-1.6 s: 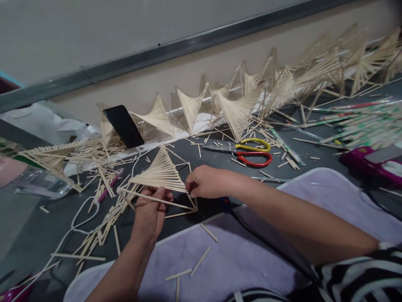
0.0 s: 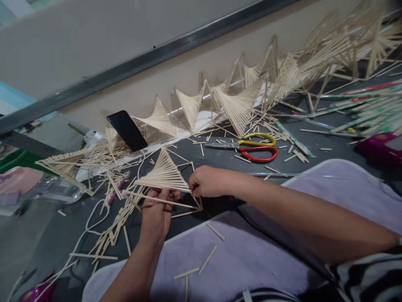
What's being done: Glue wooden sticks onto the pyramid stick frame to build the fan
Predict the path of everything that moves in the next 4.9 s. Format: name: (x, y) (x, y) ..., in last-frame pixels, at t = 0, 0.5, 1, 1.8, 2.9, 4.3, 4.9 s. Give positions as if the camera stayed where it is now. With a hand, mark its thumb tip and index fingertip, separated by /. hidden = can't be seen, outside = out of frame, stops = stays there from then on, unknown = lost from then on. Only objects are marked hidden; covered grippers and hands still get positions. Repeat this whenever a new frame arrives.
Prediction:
left hand: (170, 188)/(169, 184) (171, 188)/(170, 184) (171, 189)/(171, 184) (171, 187)/(172, 182) (143, 178)/(145, 175) (141, 180)/(147, 171) (125, 225)/(124, 222)

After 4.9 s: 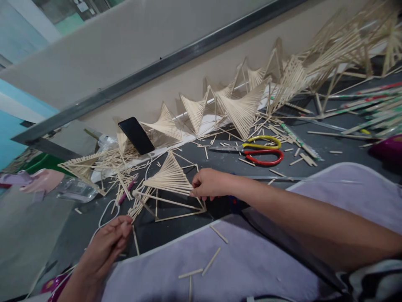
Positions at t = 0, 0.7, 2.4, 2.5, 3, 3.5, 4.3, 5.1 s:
left hand: (134, 225)/(133, 221) (189, 215)/(189, 220) (188, 232)/(189, 238) (187, 234)/(188, 239) (180, 229)/(183, 217) (75, 223)/(80, 212) (130, 216)/(133, 214) (117, 205)/(123, 203)
right hand: (192, 196)/(197, 199) (198, 197)/(194, 196) (195, 181)/(199, 185) (199, 175)/(208, 178) (299, 172)/(288, 169) (307, 181)/(294, 173) (303, 180)/(295, 174) (302, 182)/(293, 175)

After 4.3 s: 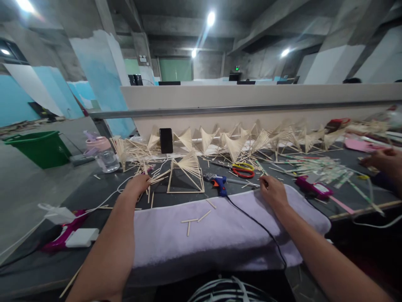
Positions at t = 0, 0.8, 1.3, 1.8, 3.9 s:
thin wooden stick: hidden hidden hidden (132, 159) (185, 174)
left hand: (151, 182)/(151, 184) (148, 170)/(148, 174) (144, 178)/(140, 177) (138, 162)/(139, 162) (167, 162)/(168, 162)
right hand: (262, 182)/(259, 180) (261, 182)/(258, 181) (261, 183)/(258, 181) (261, 181)/(258, 180) (209, 189)/(203, 184)

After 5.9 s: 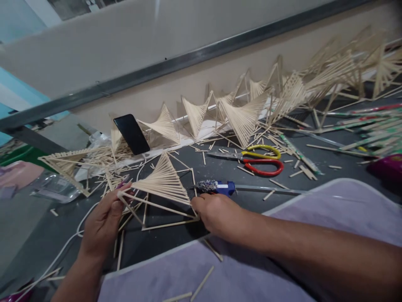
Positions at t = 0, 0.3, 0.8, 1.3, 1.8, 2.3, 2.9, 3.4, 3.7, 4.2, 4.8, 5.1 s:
red and yellow scissors: (252, 159) (252, 159) (252, 159) (252, 159) (252, 159) (246, 161) (272, 276) (167, 272) (168, 280) (168, 273) (162, 285) (167, 280)
thin wooden stick: (158, 206) (158, 205) (179, 229) outside (137, 238) (112, 245) (105, 258) (63, 271) (65, 271) (74, 283) (105, 265) (117, 258)
left hand: (121, 202)/(128, 189) (123, 203)/(130, 190) (155, 259)/(170, 242) outside (129, 256)/(136, 241) (108, 260)/(121, 247) (106, 270)/(119, 259) (52, 288)/(73, 276) (58, 288)/(78, 277) (86, 301)/(101, 280) (99, 286)/(113, 269) (118, 277)/(127, 264)
right hand: (204, 211)/(198, 213) (203, 211)/(198, 212) (203, 248)/(198, 255) outside (267, 185)/(256, 175) (253, 170)/(249, 158) outside/(226, 241) (175, 280)/(149, 249) (183, 289)/(152, 256) (179, 278)/(156, 243) (170, 288)/(157, 257) (173, 282)/(164, 261)

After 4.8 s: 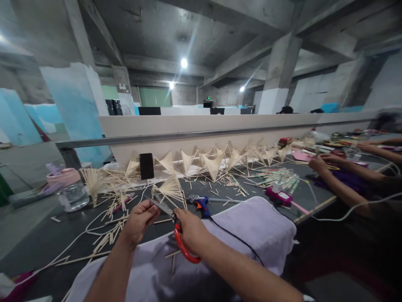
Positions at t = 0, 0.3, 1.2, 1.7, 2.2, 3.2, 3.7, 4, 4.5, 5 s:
red and yellow scissors: (177, 223) (179, 223) (180, 223) (180, 226) (182, 226) (217, 187) stops
thin wooden stick: (160, 202) (163, 202) (164, 202) (163, 205) (164, 204) (167, 204) (171, 213) (173, 217) (167, 220) (163, 210)
left hand: (159, 207)/(159, 208) (164, 208)/(164, 209) (163, 208)/(161, 212) (161, 209)/(160, 215) (161, 210)/(160, 216) (166, 208)/(166, 212) (170, 216)/(171, 221) (171, 221)/(170, 228) (163, 207)/(163, 210) (154, 199)/(152, 199)
right hand: (179, 229)/(173, 215) (180, 229)/(175, 220) (181, 229)/(177, 221) (181, 231)/(176, 221) (185, 231)/(177, 219) (214, 188)/(213, 182) (180, 213)/(177, 212) (179, 224)/(177, 223) (174, 236)/(175, 234) (172, 225)/(169, 227)

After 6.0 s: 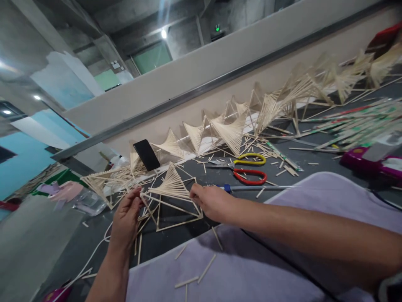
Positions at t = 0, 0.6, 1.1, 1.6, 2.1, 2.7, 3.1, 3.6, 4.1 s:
blue hot glue gun: (223, 190) (223, 190) (223, 190) (223, 190) (223, 190) (225, 189) (239, 176) (212, 179) (211, 190)
thin wooden stick: (167, 204) (168, 204) (168, 204) (186, 185) (123, 208) (103, 231) (88, 238) (117, 222) (126, 221)
left hand: (141, 198)/(140, 189) (148, 202)/(146, 190) (151, 202)/(150, 190) unknown
right hand: (196, 200)/(193, 197) (200, 205)/(195, 201) (199, 205)/(194, 202) (193, 189)/(191, 189) (212, 198)/(211, 195) (222, 204)/(229, 207) (232, 204)/(225, 197) (198, 216)/(196, 203) (189, 228)/(191, 217)

